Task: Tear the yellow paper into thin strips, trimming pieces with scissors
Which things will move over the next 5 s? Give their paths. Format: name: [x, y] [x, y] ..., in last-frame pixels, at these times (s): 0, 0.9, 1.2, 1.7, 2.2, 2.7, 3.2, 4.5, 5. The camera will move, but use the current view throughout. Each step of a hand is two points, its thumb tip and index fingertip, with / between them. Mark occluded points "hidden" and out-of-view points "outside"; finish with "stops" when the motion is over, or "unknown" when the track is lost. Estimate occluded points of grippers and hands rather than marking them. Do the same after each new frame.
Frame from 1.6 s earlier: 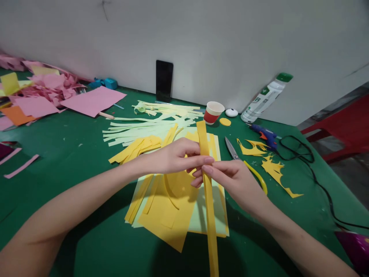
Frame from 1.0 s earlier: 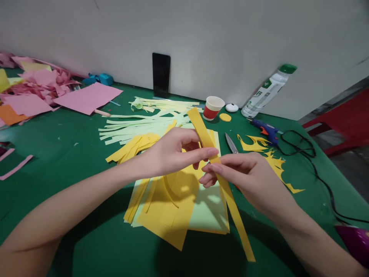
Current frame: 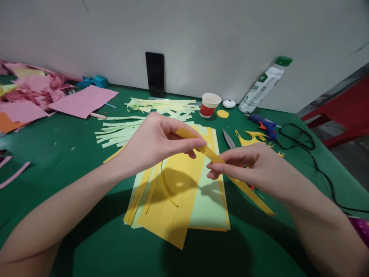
long yellow paper strip: [219, 162] [225, 174] [227, 183] [226, 194] [224, 203] [226, 194] [206, 160] [215, 171] [218, 169]
left hand: [207, 144]/[205, 148] [213, 170]/[214, 175] [211, 176]/[212, 179] [199, 173]/[201, 175] [201, 178]/[203, 180] [209, 166]/[207, 170] [232, 169]/[230, 171] [221, 180]/[220, 192] [226, 177]/[228, 195]
right hand: [209, 166]/[211, 179] [211, 167]/[215, 173] [209, 171]/[211, 180] [209, 180]/[214, 189] [200, 183]/[201, 192] [205, 181]/[210, 183] [225, 139]/[224, 144] [220, 169]/[228, 174] [221, 175]/[224, 176]

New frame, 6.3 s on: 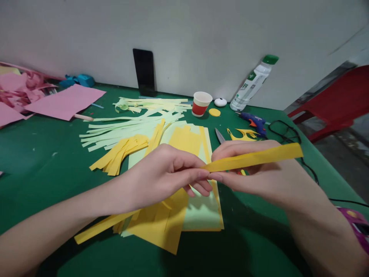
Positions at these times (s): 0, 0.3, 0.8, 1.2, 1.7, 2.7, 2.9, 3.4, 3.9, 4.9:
long yellow paper strip: [204, 168] [204, 169] [204, 169] [204, 171] [205, 173] [180, 176] [181, 176] [183, 178] [170, 185] [159, 169]
left hand: [213, 175]/[218, 191] [210, 175]/[220, 191] [209, 175]/[218, 193] [210, 176]/[216, 197] [210, 178]/[216, 201] [196, 170]/[203, 187] [198, 170]/[205, 185] [203, 175]/[206, 187] [211, 178]/[212, 200] [192, 151]/[203, 147]
right hand: [208, 176]/[212, 179] [206, 173]/[209, 177] [209, 173]/[210, 176] [209, 175]/[209, 179] [215, 173]/[219, 171] [227, 159]/[229, 154] [213, 172]/[217, 165] [212, 178]/[218, 178] [227, 172]/[235, 169] [243, 141]/[242, 155]

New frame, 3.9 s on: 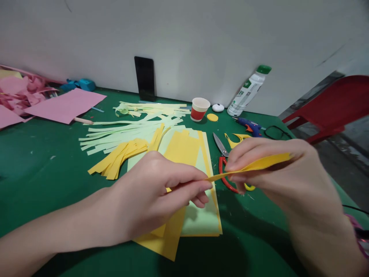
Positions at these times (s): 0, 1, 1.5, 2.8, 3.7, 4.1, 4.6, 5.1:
long yellow paper strip: [170, 190] [160, 175] [165, 191] [160, 202] [155, 204] [156, 196] [162, 189] [180, 185]
left hand: [209, 183]/[210, 204] [191, 158]/[202, 153] [216, 182]/[212, 196] [207, 179]/[215, 203] [199, 187]/[197, 209] [199, 182]/[196, 201] [203, 180]/[201, 197] [198, 177]/[199, 192]
right hand: [224, 177]/[231, 175] [238, 149]/[238, 161] [216, 180]/[218, 158] [204, 185]/[208, 182] [224, 189]/[224, 191] [219, 178]/[219, 184] [228, 173]/[233, 191] [246, 157]/[257, 168]

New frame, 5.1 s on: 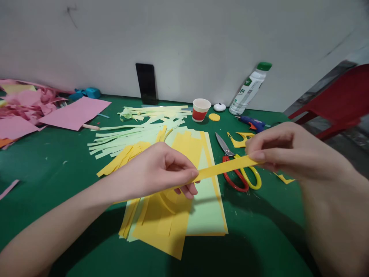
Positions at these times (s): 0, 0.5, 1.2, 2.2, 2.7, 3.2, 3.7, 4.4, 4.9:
long yellow paper strip: [182, 184] [194, 180] [214, 172] [239, 157] [242, 157] [258, 139] [262, 141] [250, 124] [270, 123]
left hand: [199, 176]/[200, 190] [202, 177]/[203, 192] [207, 181]/[210, 197] [211, 176]/[213, 191] [212, 180]/[214, 195] [207, 173]/[209, 191] [210, 166]/[211, 197] [207, 171]/[206, 188] [205, 161]/[191, 187]
right hand: [245, 155]/[256, 166] [258, 145]/[274, 154] [215, 161]/[231, 180] [211, 166]/[214, 183] [216, 164]/[221, 181] [240, 143]/[247, 152] [221, 172]/[211, 151] [203, 167]/[205, 164] [205, 158]/[206, 163]

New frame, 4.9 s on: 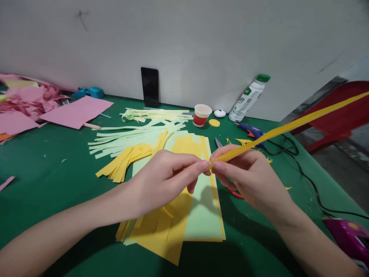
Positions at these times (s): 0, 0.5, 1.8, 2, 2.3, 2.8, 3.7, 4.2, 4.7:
long yellow paper strip: [271, 134] [274, 146] [227, 126] [240, 101] [251, 138] [207, 150] [186, 172] [207, 171] [198, 210]
left hand: [209, 165]/[194, 191] [208, 173]/[205, 185] [140, 135]/[126, 151] [82, 63]/[91, 107] [213, 149]/[249, 108] [201, 129]/[235, 96] [221, 157]/[238, 146] [259, 176]/[274, 162] [273, 191]/[271, 201]
right hand: [209, 163]/[209, 168] [204, 170]/[207, 168] [317, 107]/[342, 127] [336, 100]/[354, 110] [288, 144]/[293, 153] [253, 191]/[276, 214] [245, 178]/[258, 197] [269, 168]/[278, 187] [263, 179]/[284, 191]

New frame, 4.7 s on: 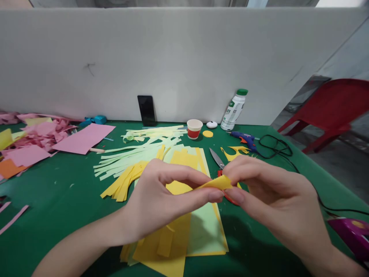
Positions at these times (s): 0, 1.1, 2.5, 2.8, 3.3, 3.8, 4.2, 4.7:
long yellow paper strip: [173, 212] [171, 227] [161, 225] [166, 214] [168, 213] [171, 203] [172, 215] [187, 214]
left hand: [223, 193]/[221, 200] [214, 181]/[218, 187] [208, 194]/[204, 212] [205, 193]/[204, 208] [214, 197]/[213, 207] [211, 184]/[211, 194] [219, 183]/[221, 199] [219, 190]/[226, 212]
right hand: [218, 185]/[225, 192] [213, 179]/[216, 191] [219, 193]/[217, 198] [233, 178]/[236, 182] [217, 189]/[223, 196] [215, 173]/[221, 179] [210, 175]/[214, 184] [221, 171]/[230, 181]

